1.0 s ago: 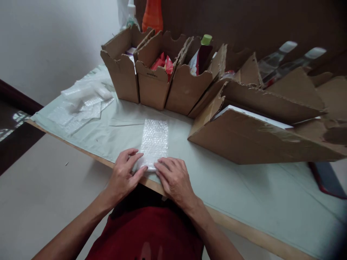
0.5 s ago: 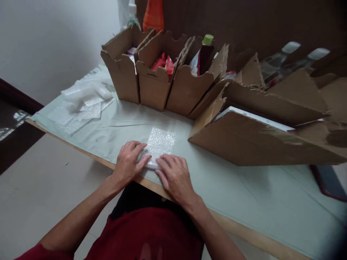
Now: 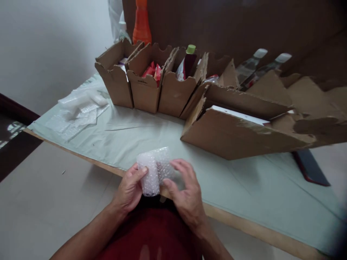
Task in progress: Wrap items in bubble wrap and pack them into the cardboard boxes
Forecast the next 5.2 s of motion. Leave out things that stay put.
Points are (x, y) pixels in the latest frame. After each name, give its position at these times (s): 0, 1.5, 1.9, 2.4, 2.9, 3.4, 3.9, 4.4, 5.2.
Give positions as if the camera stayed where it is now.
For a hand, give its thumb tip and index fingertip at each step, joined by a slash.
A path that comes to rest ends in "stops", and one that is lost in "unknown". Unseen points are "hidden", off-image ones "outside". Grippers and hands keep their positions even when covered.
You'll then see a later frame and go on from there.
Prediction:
bubble wrap sheet: (152, 170) (218, 200) (238, 99) (214, 108) (208, 112) (208, 112) (163, 127) (185, 133) (221, 150)
cardboard box with white carton: (241, 129) (241, 129) (241, 129) (241, 129) (241, 129) (241, 129) (206, 141) (233, 143) (238, 137)
left hand: (151, 166)/(154, 162) (210, 203)/(216, 180) (191, 159)/(190, 156) (191, 161)/(190, 159) (187, 155)/(187, 150) (214, 135)/(207, 112) (183, 155)/(171, 136) (199, 162)/(185, 136) (223, 197)/(224, 165)
right hand: (166, 175)/(170, 161) (255, 202)/(252, 191) (268, 89)/(269, 87) (216, 102)/(218, 95) (239, 98)/(229, 104) (269, 147)/(285, 136) (262, 179)/(272, 165) (264, 171)/(263, 162) (265, 137)/(269, 120)

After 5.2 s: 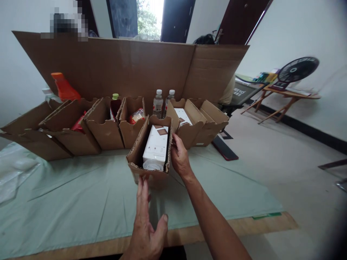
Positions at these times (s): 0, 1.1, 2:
cardboard box with white carton: (153, 152) (156, 119) (156, 119)
cardboard box with cracker packet: (133, 123) (133, 123) (138, 168)
left hand: (159, 212)/(144, 182) (154, 187)/(154, 165) (104, 218)/(104, 201)
right hand: (170, 145)/(169, 133) (169, 151)/(168, 146) (173, 184)/(171, 186)

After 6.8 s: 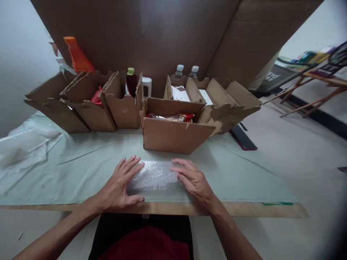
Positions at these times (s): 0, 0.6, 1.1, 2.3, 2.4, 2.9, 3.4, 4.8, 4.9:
bubble wrap sheet: (156, 177) (153, 186) (153, 184) (155, 187) (154, 185) (155, 182) (146, 190) (129, 178) (131, 177)
left hand: (143, 193)/(145, 164) (132, 163)/(129, 148) (153, 186)/(151, 163) (131, 192)/(130, 199) (131, 185)/(129, 194) (131, 180)/(127, 175) (125, 173)/(127, 163) (121, 200)/(128, 194) (121, 197)/(126, 191)
right hand: (177, 171)/(168, 171) (189, 170)/(188, 164) (152, 176)/(152, 159) (181, 188)/(178, 188) (178, 182)/(177, 184) (174, 176)/(178, 165) (170, 188)/(170, 177) (146, 190)/(143, 187) (145, 196)/(146, 178)

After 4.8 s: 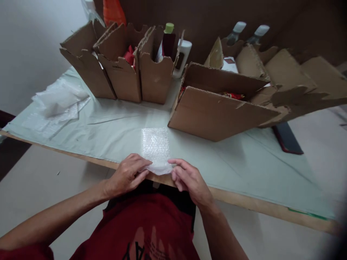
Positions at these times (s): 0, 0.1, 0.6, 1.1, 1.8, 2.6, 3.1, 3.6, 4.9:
bubble wrap sheet: (156, 151) (158, 151) (157, 149) (157, 149) (162, 147) (175, 168) (234, 165) (305, 74) (233, 123)
left hand: (146, 168)/(153, 165) (146, 166)/(151, 162) (148, 158)/(153, 151) (148, 165)/(152, 155) (145, 153)/(145, 146) (176, 180)/(172, 157) (190, 157)/(197, 126) (182, 116)/(193, 116) (184, 117)/(195, 115)
right hand: (173, 166)/(167, 163) (172, 171)/(172, 155) (163, 160)/(162, 152) (160, 166)/(153, 164) (163, 154)/(161, 148) (182, 165)/(180, 160) (251, 166)/(248, 151) (307, 77)/(309, 63) (232, 116)/(232, 116)

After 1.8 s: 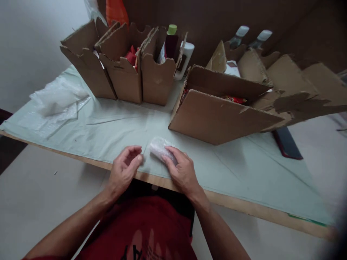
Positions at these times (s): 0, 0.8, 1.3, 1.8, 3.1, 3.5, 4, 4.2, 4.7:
cardboard box with cracker packet: (221, 110) (221, 110) (221, 110) (224, 112) (230, 109) (233, 106) (222, 115) (223, 141) (229, 162)
bubble wrap sheet: (162, 149) (174, 172) (236, 171) (309, 80) (233, 126) (243, 122) (251, 118) (241, 154) (247, 179)
left hand: (144, 155)/(144, 148) (175, 184)/(171, 160) (190, 162)/(198, 130) (182, 119)/(194, 119) (185, 120)/(196, 118) (190, 118)/(200, 106) (207, 121)/(191, 105) (181, 146)/(171, 139) (178, 156)/(167, 134)
right hand: (162, 157)/(160, 150) (182, 169)/(179, 164) (253, 172)/(249, 157) (312, 83)/(313, 69) (232, 119)/(232, 119) (249, 124)/(249, 116) (246, 134)/(239, 131) (238, 161)/(229, 156) (243, 179)/(235, 179)

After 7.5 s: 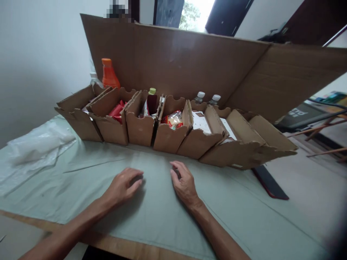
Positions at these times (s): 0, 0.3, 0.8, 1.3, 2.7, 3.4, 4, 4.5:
cardboard box with red-and-white pouch: (143, 121) (141, 119) (137, 160) (165, 192) (189, 160) stops
bubble wrap sheet: hidden hidden hidden hidden hidden (68, 170) (156, 232) (169, 211)
left hand: (141, 178)/(144, 174) (102, 204)/(108, 197) (95, 200)/(97, 189) (124, 212)/(119, 185) (53, 169)/(57, 157) (45, 180)/(58, 172) (118, 223)/(141, 207) (123, 209)/(137, 211)
right hand: (173, 168)/(168, 162) (146, 125)/(146, 114) (160, 181)/(155, 186) (200, 248)/(202, 201) unknown

